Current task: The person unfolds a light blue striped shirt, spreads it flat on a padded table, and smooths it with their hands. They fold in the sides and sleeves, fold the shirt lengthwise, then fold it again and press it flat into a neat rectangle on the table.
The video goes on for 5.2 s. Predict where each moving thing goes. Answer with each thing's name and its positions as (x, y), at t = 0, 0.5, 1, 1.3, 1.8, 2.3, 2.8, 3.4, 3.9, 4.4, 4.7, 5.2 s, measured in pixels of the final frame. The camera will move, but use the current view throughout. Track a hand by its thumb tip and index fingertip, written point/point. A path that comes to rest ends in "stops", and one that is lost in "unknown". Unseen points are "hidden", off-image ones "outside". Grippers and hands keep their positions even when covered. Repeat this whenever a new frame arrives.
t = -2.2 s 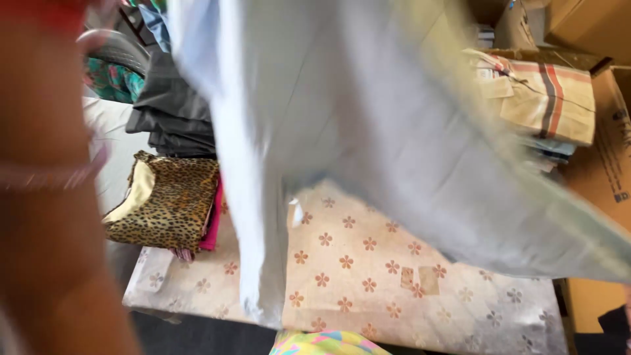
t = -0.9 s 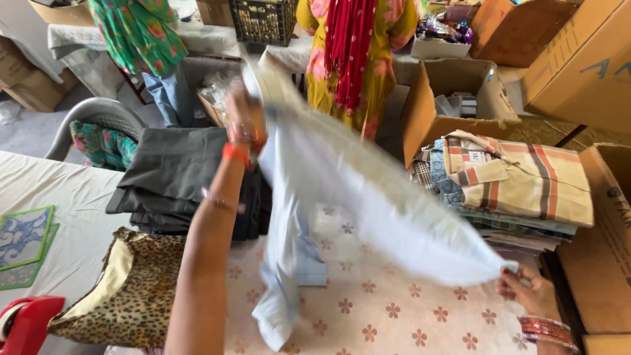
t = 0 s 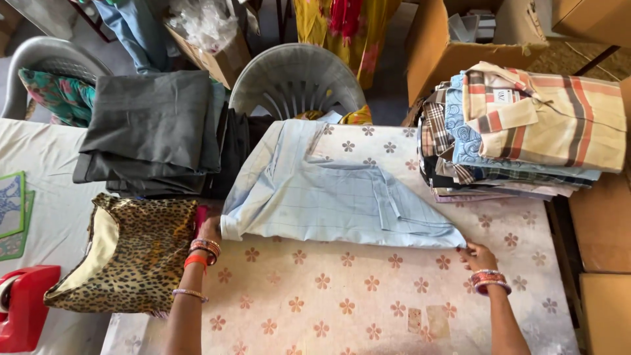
light blue striped shirt: (330, 202) (334, 212) (333, 218) (318, 217) (319, 220) (320, 218) (320, 220) (331, 252) (337, 265) (331, 260) (331, 260) (325, 259)
left hand: (220, 223)/(223, 214) (225, 260)/(231, 238) (232, 224)/(236, 221) (266, 176)/(262, 166) (267, 149)/(264, 152) (247, 178)/(267, 176) (248, 257)/(245, 246) outside outside (256, 327)/(244, 324) (226, 334)/(245, 323) (211, 338)/(208, 342)
right hand: (457, 247)/(459, 244) (463, 250)/(466, 245) (420, 236)/(424, 223) (372, 228)/(384, 204) (370, 234)/(383, 212) (372, 232)/(384, 210) (391, 217)/(391, 213) (427, 347)/(425, 339) outside/(417, 353) stops

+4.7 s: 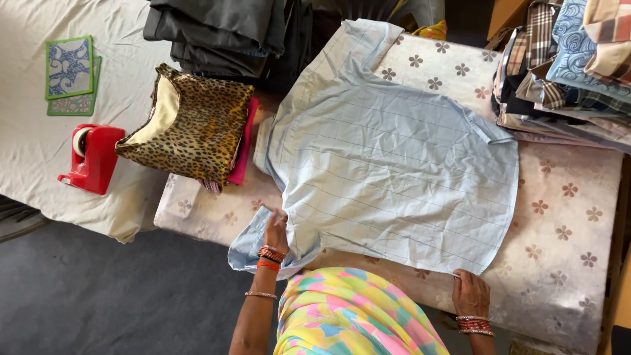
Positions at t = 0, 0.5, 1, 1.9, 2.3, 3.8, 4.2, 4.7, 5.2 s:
light blue striped shirt: (389, 170) (381, 169) (383, 170) (382, 180) (372, 186) (370, 196) (374, 190) (369, 180) (369, 184)
left hand: (279, 212)/(294, 210) (261, 216)/(258, 221) (285, 231)/(262, 211) (275, 251)/(273, 239) (302, 199)/(293, 183) (280, 198)/(263, 181) (331, 189)/(320, 165) (287, 150)/(275, 132) (300, 134)/(290, 119)
right hand: (457, 277)/(457, 271) (458, 280)/(457, 273) (464, 280)/(458, 273) (467, 302)/(459, 293) (397, 240)/(405, 221) (463, 236)/(489, 226) (351, 197)/(363, 175) (438, 188)/(462, 177) (435, 191)/(459, 181)

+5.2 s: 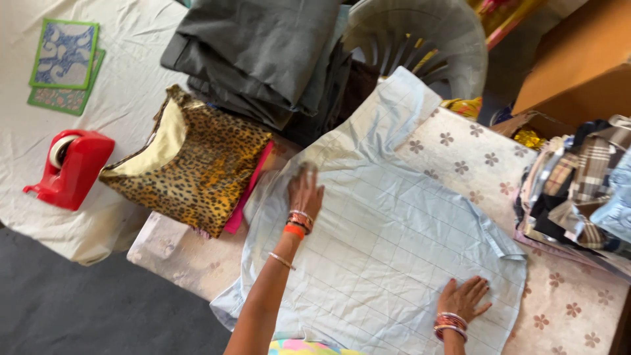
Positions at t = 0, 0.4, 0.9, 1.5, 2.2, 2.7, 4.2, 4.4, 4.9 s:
light blue striped shirt: (385, 258) (380, 257) (386, 253) (387, 262) (390, 257) (388, 266) (408, 285) (402, 271) (392, 260)
left hand: (322, 186)/(315, 167) (344, 180)/(334, 157) (342, 176)/(332, 151) (401, 223)/(410, 203) (364, 195)/(358, 169) (338, 180)/(317, 153) (363, 302)/(367, 275) (316, 276)/(305, 250) (270, 262)/(259, 240)
right hand: (452, 280)/(479, 275) (368, 245)/(380, 222) (499, 254)/(527, 244) (406, 235)/(412, 215) (476, 226)/(497, 207) (474, 221)/(495, 204) (376, 307)/(403, 290) (413, 325)/(441, 314) outside

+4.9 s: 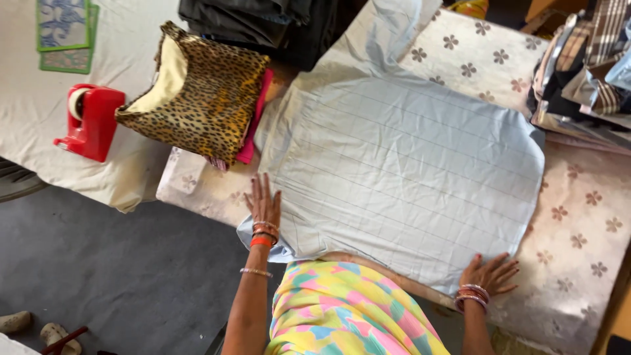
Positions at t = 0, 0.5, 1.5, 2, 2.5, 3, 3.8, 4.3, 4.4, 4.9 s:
light blue striped shirt: (396, 173) (394, 177) (397, 176) (398, 173) (413, 154) (406, 158) (396, 149) (395, 154) (395, 154) (392, 158)
left hand: (280, 193)/(265, 174) (243, 252)/(255, 263) (227, 256)/(232, 246) (216, 251)/(221, 248) (297, 71)/(288, 63) (270, 158)/(260, 146) (267, 169)/(261, 166) (263, 177)/(260, 177) (263, 179)/(261, 178) (260, 186)/(255, 185)
right hand: (478, 255)/(510, 254) (432, 295)/(457, 280) (441, 296)/(448, 286) (457, 303)/(455, 292) (496, 228)/(497, 224) (501, 234)/(507, 233) (498, 245)/(499, 249) (501, 252)/(499, 258) (498, 253)/(498, 262) (492, 263)/(496, 271)

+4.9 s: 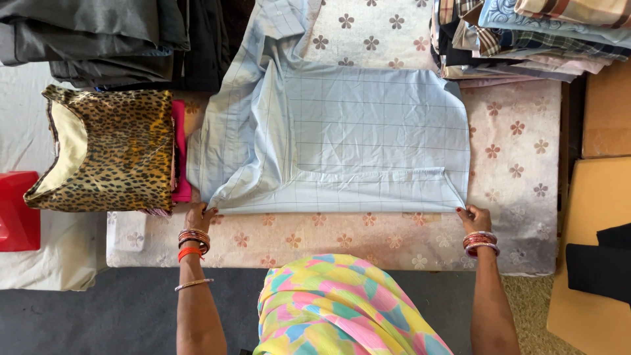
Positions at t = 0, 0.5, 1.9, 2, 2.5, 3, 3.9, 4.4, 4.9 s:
light blue striped shirt: (333, 140) (338, 137) (344, 140) (342, 140) (333, 135) (333, 137) (347, 138) (342, 143) (329, 140)
left hand: (215, 209)/(210, 210) (217, 200)/(210, 202) (239, 174)/(237, 170) (238, 175)/(236, 168) (279, 196)/(271, 190) (286, 216)/(276, 189) (266, 202)/(244, 185) (234, 197)/(210, 187) (223, 180)/(251, 184)
right hand: (456, 207)/(461, 213) (457, 203)/(462, 211) (439, 171)/(442, 168) (439, 172)/(443, 168) (350, 212)/(354, 187) (413, 204)/(437, 185) (373, 205)/(383, 181) (425, 194)/(448, 178) (288, 70)/(285, 62)

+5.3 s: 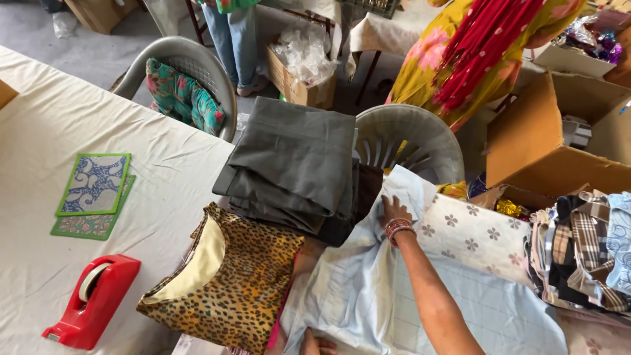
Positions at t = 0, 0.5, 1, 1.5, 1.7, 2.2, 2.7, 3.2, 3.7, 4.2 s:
light blue striped shirt: (419, 311) (405, 316) (419, 319) (439, 327) (439, 331) (439, 323) (429, 315) (423, 310) (444, 317) (430, 320)
left hand: (305, 322)/(332, 345) (295, 316)/(321, 335) (290, 306)/(320, 327) (291, 308)/(320, 326) (303, 303)/(317, 320) (311, 319)/(309, 320) (315, 326)/(312, 326) (295, 320)/(287, 315) (368, 337)/(359, 319) (386, 336)/(381, 308)
right hand: (384, 218)/(382, 197) (463, 257)/(477, 244) (459, 312)/(469, 303) (545, 313)/(545, 302) (582, 348)/(584, 346) (578, 329)/(572, 318) outside outside outside outside

